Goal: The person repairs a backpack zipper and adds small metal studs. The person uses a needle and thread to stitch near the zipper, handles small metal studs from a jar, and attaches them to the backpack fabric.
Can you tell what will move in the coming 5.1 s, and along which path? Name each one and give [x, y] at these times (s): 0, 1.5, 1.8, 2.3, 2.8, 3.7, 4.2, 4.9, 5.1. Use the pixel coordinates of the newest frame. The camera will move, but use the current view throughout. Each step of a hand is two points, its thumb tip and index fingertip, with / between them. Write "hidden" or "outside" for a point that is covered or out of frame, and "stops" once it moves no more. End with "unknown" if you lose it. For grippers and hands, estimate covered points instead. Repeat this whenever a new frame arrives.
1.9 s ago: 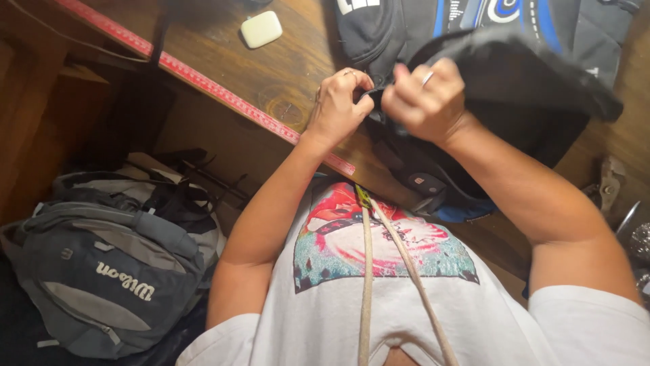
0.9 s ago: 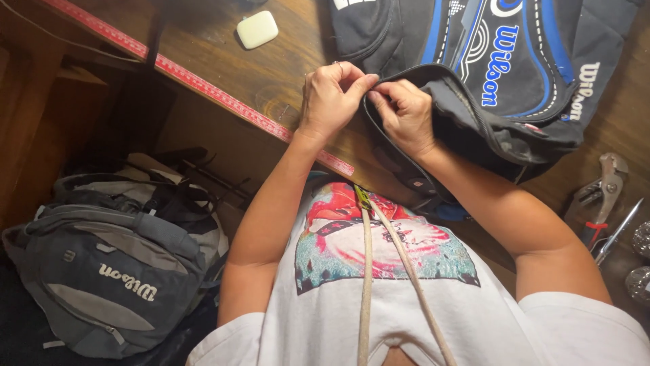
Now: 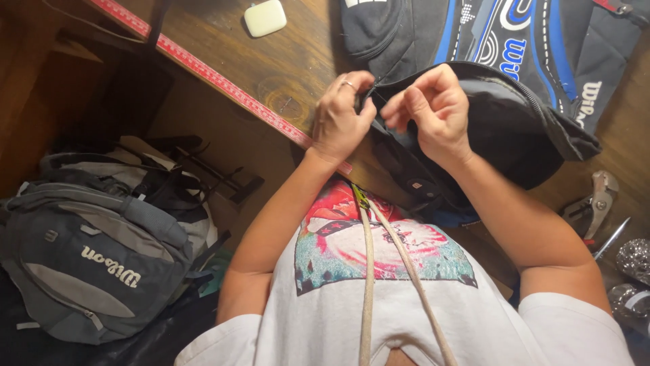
black and blue Wilson backpack: [490, 63] [494, 55] [498, 51] [502, 60] [504, 53] [505, 54] stops
sewing needle with black thread: [384, 101] [395, 93] [397, 90] [403, 93] [405, 93] [408, 93] [406, 90] stops
left hand: [366, 101]/[372, 82] [380, 93]/[381, 87] [386, 93]/[391, 87] [389, 93]/[394, 89] [400, 90]/[405, 84] stops
right hand: [409, 88]/[417, 94] [431, 98]/[413, 99] [427, 100]/[418, 98] [435, 102]/[414, 99] [420, 96]/[413, 97] [416, 101]/[414, 102] [408, 98]/[412, 97] stops

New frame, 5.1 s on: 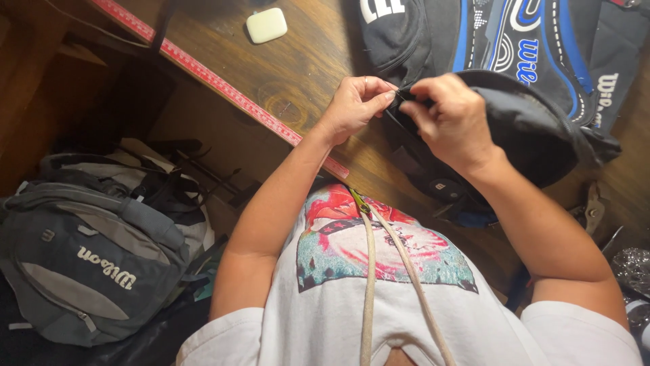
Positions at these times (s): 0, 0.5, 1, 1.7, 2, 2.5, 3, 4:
sewing needle with black thread: [402, 92] [405, 80] [406, 108] [403, 100] stops
right hand: [405, 102]/[413, 92] [410, 50]/[415, 61] [431, 120]/[414, 119] [420, 105]/[415, 109] [417, 105]/[414, 108] [411, 106]/[414, 109] [409, 102]/[410, 110] [406, 103]/[409, 110]

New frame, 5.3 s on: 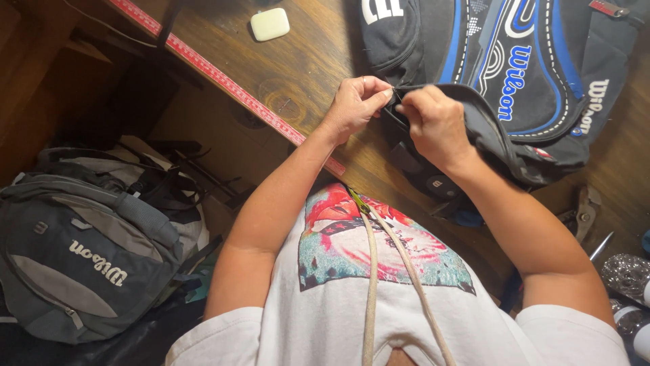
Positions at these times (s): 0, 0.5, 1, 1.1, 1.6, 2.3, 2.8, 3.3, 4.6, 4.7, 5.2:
sewing needle with black thread: hidden hidden [397, 77] [398, 78] [403, 79] [405, 70] [408, 89] [416, 96] [408, 102] [406, 102] [396, 100]
left hand: [391, 93]/[395, 89] [392, 90]/[394, 93] [390, 91]/[391, 94] [389, 91]/[391, 94] [398, 106]/[385, 95] [407, 89]/[397, 84] [392, 94]/[393, 93] [396, 93]/[395, 100] [397, 103]/[399, 94] [401, 105]/[397, 98] [377, 91]/[381, 96]
right hand: [400, 103]/[406, 104] [381, 85]/[391, 81] [394, 52]/[402, 60] [391, 54]/[402, 58] [405, 64]/[421, 58] [404, 62]/[419, 55] [407, 79]/[420, 69] [432, 94]/[439, 90] [426, 78]/[428, 80] [419, 81]/[424, 85] [553, 222]/[570, 228]

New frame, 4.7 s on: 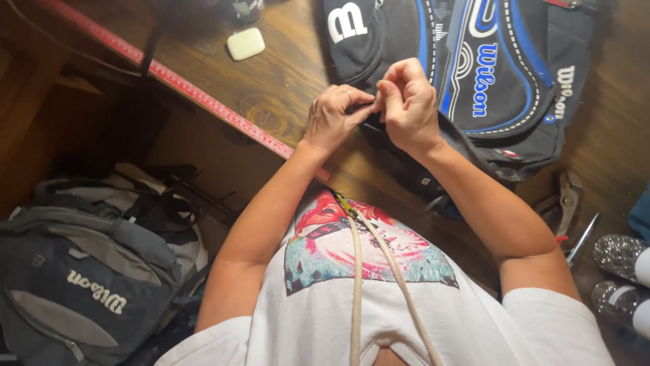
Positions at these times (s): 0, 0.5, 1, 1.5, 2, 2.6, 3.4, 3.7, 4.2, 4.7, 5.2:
sewing needle with black thread: [375, 103] [366, 103] [358, 102] hidden hidden hidden [358, 107] [356, 106] [357, 109] [419, 146] [446, 178]
metal scissors: [581, 241] [581, 241] [573, 255] [563, 270] [447, 241] [414, 153] [387, 136] [385, 134] [377, 139] [587, 223] [589, 220]
left hand: [374, 107]/[370, 101] [347, 95]/[352, 100] [333, 99]/[332, 104] [339, 124]/[345, 125] [349, 115]/[354, 115] [343, 113]/[347, 114] [345, 112]/[348, 119] [339, 109]/[344, 119] [337, 111]/[342, 119] [410, 147]/[412, 144] [454, 207]/[450, 207]
right hand: [384, 82]/[389, 86] [533, 208]/[549, 212] [551, 274]/[570, 274] [541, 292]/[549, 308] [466, 286]/[435, 251] [419, 186]/[410, 168] [403, 154]/[381, 151] [424, 140]/[371, 140] [394, 154]/[364, 151] [566, 244]/[580, 235] [488, 218]/[503, 206]

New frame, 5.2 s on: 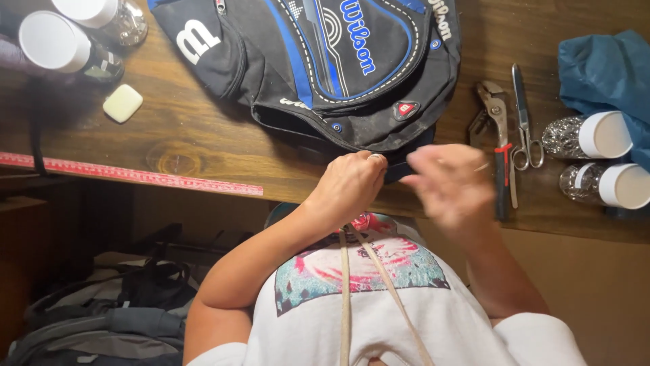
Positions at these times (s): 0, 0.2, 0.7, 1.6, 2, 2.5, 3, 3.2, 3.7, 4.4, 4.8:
sewing needle with black thread: [350, 154] [362, 158] [398, 171] [385, 169] [381, 179] [378, 179] [397, 166] hidden hidden hidden hidden
left hand: [381, 173]/[380, 175] [373, 181]/[373, 181] [343, 168]/[351, 161] [379, 175]/[382, 166] [373, 178]/[377, 171] [371, 178]/[373, 172] [295, 163]/[300, 161] [147, 214]/[147, 213] [219, 152]/[219, 138] [258, 110]/[250, 81] [261, 98]/[251, 78]
right hand: [411, 172]/[416, 155] [395, 175]/[391, 175] [406, 172]/[408, 176] [390, 180]/[391, 181] [386, 182]/[386, 183] [383, 184]/[383, 184] [403, 172]/[403, 173] [457, 148]/[464, 146] [331, 160]/[343, 129] [365, 142]/[352, 136] [333, 152]/[332, 144]

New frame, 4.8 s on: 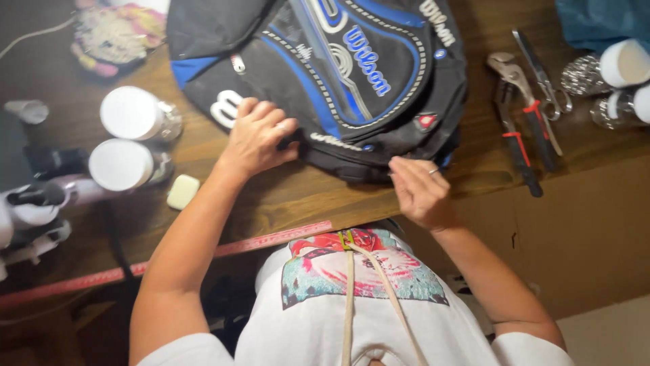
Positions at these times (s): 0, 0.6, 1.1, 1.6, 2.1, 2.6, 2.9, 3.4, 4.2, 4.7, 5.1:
black and blue Wilson backpack: [330, 56] [337, 58] [322, 81] [356, 42] [354, 43] [352, 25] [344, 19] [343, 24] [367, 43] [349, 36] [366, 37]
left hand: [302, 144]/[289, 130] [378, 166]/[384, 166] [338, 192]/[346, 193] [288, 106]/[281, 97] [393, 144]/[387, 131] [469, 54]/[435, 54] [453, 56]/[438, 40] [454, 70]/[440, 47] [355, 145]/[325, 154] [345, 149]/[340, 149] [301, 131]/[293, 143]
right hand: [392, 171]/[389, 164] [484, 135]/[491, 134] [424, 58]/[446, 63] [450, 82]/[449, 75] [455, 83]/[459, 90] [450, 82]/[456, 87] [459, 77]/[462, 78] [462, 87]/[455, 92] [369, 146]/[368, 133] [357, 140]/[359, 139] [380, 142]/[384, 140]

